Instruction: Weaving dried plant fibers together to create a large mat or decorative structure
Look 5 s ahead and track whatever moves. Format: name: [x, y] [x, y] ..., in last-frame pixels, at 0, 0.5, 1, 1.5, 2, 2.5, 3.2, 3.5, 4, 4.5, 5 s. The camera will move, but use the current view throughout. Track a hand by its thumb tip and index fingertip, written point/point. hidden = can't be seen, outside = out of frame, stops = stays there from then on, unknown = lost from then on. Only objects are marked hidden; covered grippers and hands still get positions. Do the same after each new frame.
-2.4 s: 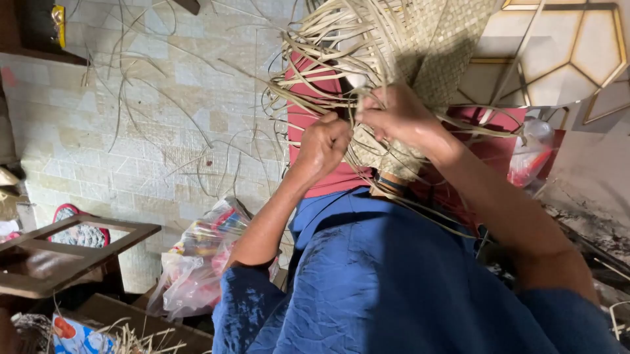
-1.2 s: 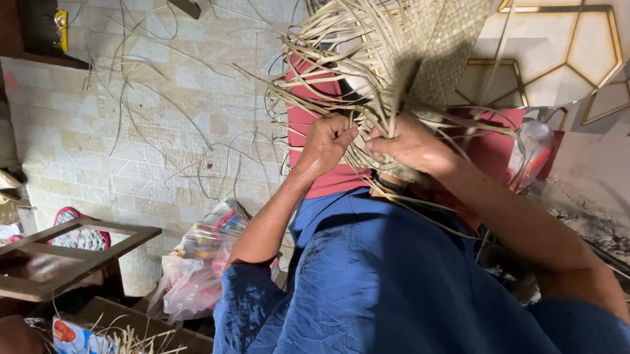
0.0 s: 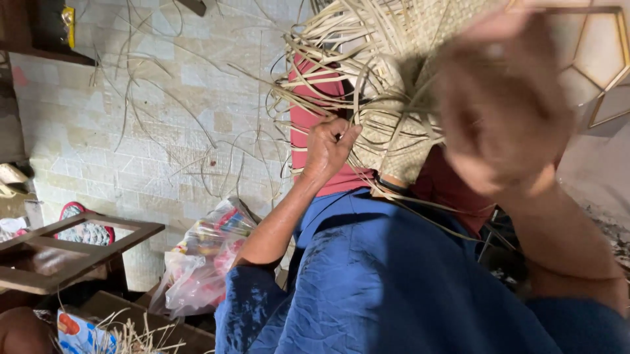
left hand: [359, 129]/[350, 140] [363, 128]/[357, 127] [356, 119]/[348, 134] [353, 124]/[354, 114] [315, 108]/[281, 95] [362, 137]/[341, 125] [340, 129]/[345, 136] [352, 130]/[351, 134] [356, 130]/[357, 134] [359, 130]/[358, 130] [357, 129]/[350, 137]
right hand: [373, 145]/[368, 139] [369, 122]/[360, 115] [374, 133]/[370, 128] [367, 131]/[365, 126] [372, 98]/[366, 87] [379, 150]/[380, 157] [353, 113]/[347, 113] [352, 110]/[345, 112] [358, 131]/[357, 135] [367, 130]/[363, 129] [354, 120]/[355, 102]

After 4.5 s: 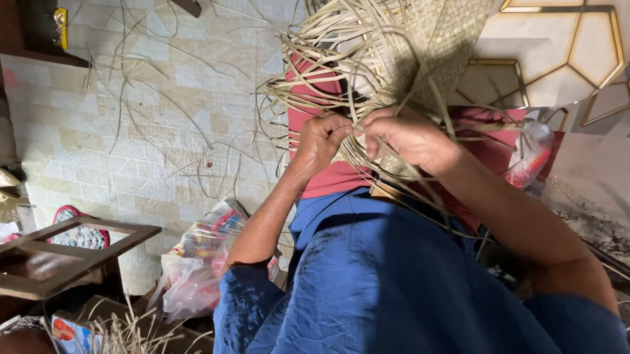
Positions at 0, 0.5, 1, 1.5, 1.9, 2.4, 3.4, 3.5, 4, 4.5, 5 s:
left hand: [356, 129]/[355, 129] [354, 128]/[347, 137] [356, 121]/[346, 136] [357, 122]/[352, 133] [357, 124]/[352, 131] [358, 119]/[337, 138] [356, 110]/[351, 128] [351, 105]/[350, 125] [362, 136]/[339, 143] [337, 119]/[316, 114] [347, 128]/[345, 130]
right hand: [364, 129]/[360, 128] [351, 119]/[352, 101] [356, 145]/[379, 142] [368, 124]/[384, 135] [375, 123]/[368, 118] outside/[490, 32] [369, 127]/[368, 120] [370, 127]/[369, 119] [367, 125]/[362, 121] [390, 143]/[389, 152] [358, 114]/[357, 113]

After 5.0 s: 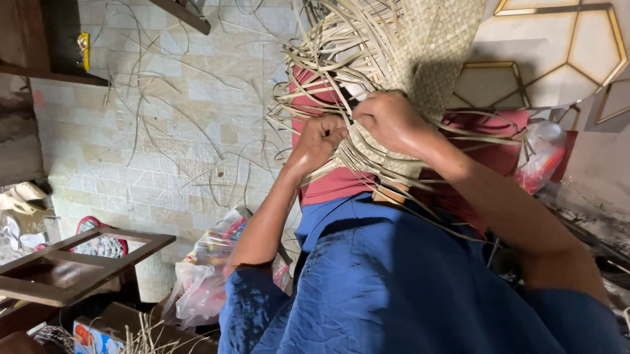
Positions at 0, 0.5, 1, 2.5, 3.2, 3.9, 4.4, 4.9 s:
left hand: [348, 135]/[347, 137] [351, 128]/[349, 129] [353, 127]/[354, 131] [354, 128]/[351, 134] [359, 125]/[353, 133] [359, 123]/[348, 136] [365, 121]/[359, 116] [363, 123]/[363, 124]
right hand: [358, 120]/[357, 120] [350, 110]/[350, 113] [360, 137]/[357, 136] [360, 115]/[366, 113] [372, 136]/[378, 135] [383, 90]/[371, 95] [367, 117]/[367, 122] [367, 109]/[363, 106]

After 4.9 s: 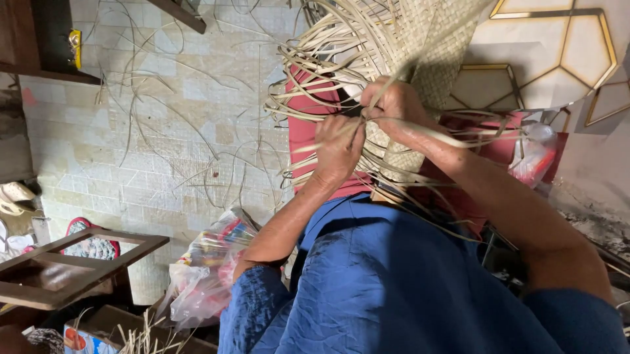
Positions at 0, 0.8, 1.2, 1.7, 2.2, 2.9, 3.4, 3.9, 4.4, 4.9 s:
left hand: [360, 125]/[360, 126] [346, 114]/[340, 125] [353, 132]/[351, 114] [270, 135]/[258, 142] [356, 125]/[342, 127] [346, 128]/[353, 128] [353, 127]/[348, 132] [354, 122]/[357, 125] [353, 121]/[356, 123] [356, 125]/[349, 131]
right hand: [364, 110]/[359, 107] [364, 124]/[362, 119] [359, 125]/[357, 121] [366, 112]/[357, 102] [372, 123]/[368, 116] [352, 118]/[352, 108] [346, 114]/[346, 108] [355, 144]/[355, 137] [364, 132]/[368, 134] [363, 86]/[379, 106]

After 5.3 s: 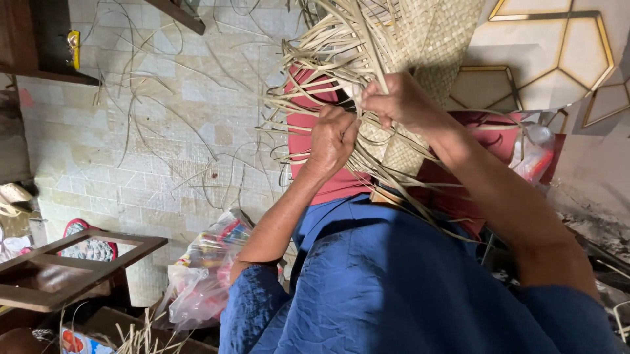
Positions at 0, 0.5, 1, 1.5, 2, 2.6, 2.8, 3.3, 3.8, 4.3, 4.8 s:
left hand: [358, 121]/[356, 127] [359, 117]/[352, 127] [361, 118]/[354, 128] [362, 114]/[341, 133] [363, 120]/[353, 117] [350, 110]/[349, 109] [361, 116]/[361, 105] [316, 106]/[303, 127] [361, 120]/[344, 119] [347, 122]/[352, 123] [351, 120]/[351, 128]
right hand: [362, 106]/[362, 106] [363, 119]/[376, 121] [374, 131]/[383, 135] [391, 40]/outside [368, 115]/[359, 110] [369, 116]/[362, 112] [370, 117]/[364, 112] [364, 115]/[361, 111] [392, 147]/[396, 154] [353, 113]/[350, 108] [351, 97]/[353, 102]

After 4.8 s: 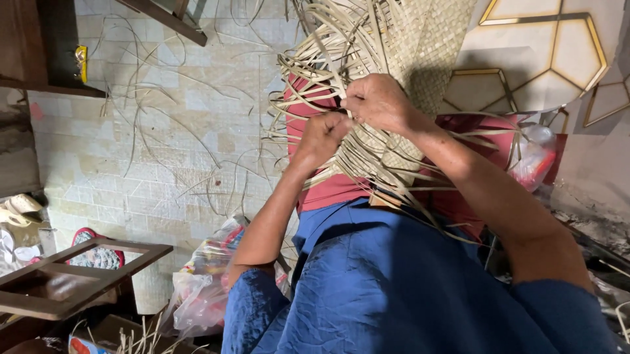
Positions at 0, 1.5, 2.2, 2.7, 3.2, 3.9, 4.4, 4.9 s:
left hand: [348, 125]/[348, 132] [354, 122]/[347, 131] [357, 119]/[352, 125] [360, 120]/[352, 126] [366, 108]/[351, 127] [331, 69]/[339, 82] [265, 66]/[273, 80] [365, 118]/[342, 135]
right hand: [348, 103]/[350, 107] [359, 117]/[358, 110] [370, 127]/[381, 129] [373, 103]/[367, 112] [402, 99]/[402, 96] [388, 146]/[381, 135] [476, 159]/[487, 164] [420, 28]/outside

